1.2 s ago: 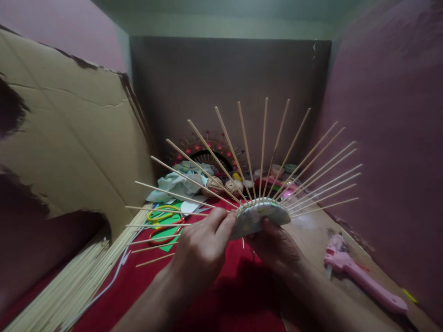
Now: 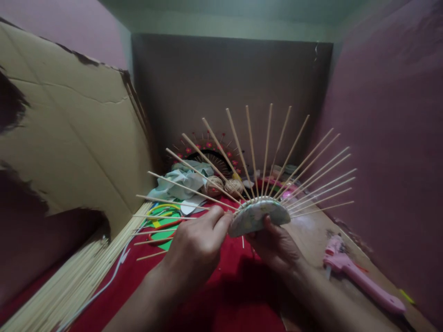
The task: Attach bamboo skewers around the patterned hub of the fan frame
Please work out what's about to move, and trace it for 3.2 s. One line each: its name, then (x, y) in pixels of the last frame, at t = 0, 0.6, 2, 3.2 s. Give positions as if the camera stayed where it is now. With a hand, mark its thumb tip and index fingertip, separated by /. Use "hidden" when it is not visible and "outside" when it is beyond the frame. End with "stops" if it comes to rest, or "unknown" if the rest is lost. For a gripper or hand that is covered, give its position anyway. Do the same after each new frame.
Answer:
bamboo skewer fan frame with patterned hub: (258, 214) (260, 214) (259, 220) (259, 223)
left hand: (224, 226)/(234, 219) (225, 227)/(237, 221) (224, 232)/(240, 228) (227, 237)/(236, 228)
right hand: (266, 218)/(257, 212) (267, 216)/(259, 210) (256, 230)/(250, 221) (251, 234)/(246, 224)

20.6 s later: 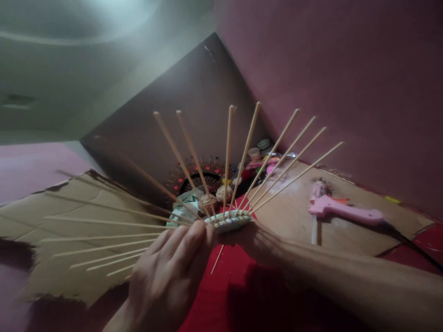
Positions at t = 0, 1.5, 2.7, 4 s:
bamboo skewer fan frame with patterned hub: (227, 221) (227, 214) (217, 213) (234, 210)
left hand: (203, 245)/(214, 228) (219, 233)/(225, 237) (208, 233)/(212, 241) (225, 234)/(229, 247)
right hand: (217, 240)/(210, 234) (231, 213)/(226, 211) (231, 200)/(226, 192) (232, 204)/(231, 196)

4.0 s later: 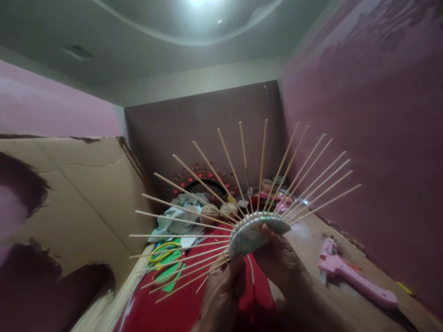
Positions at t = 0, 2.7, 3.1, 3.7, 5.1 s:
bamboo skewer fan frame with patterned hub: (257, 232) hidden (247, 210) (250, 199) (242, 208)

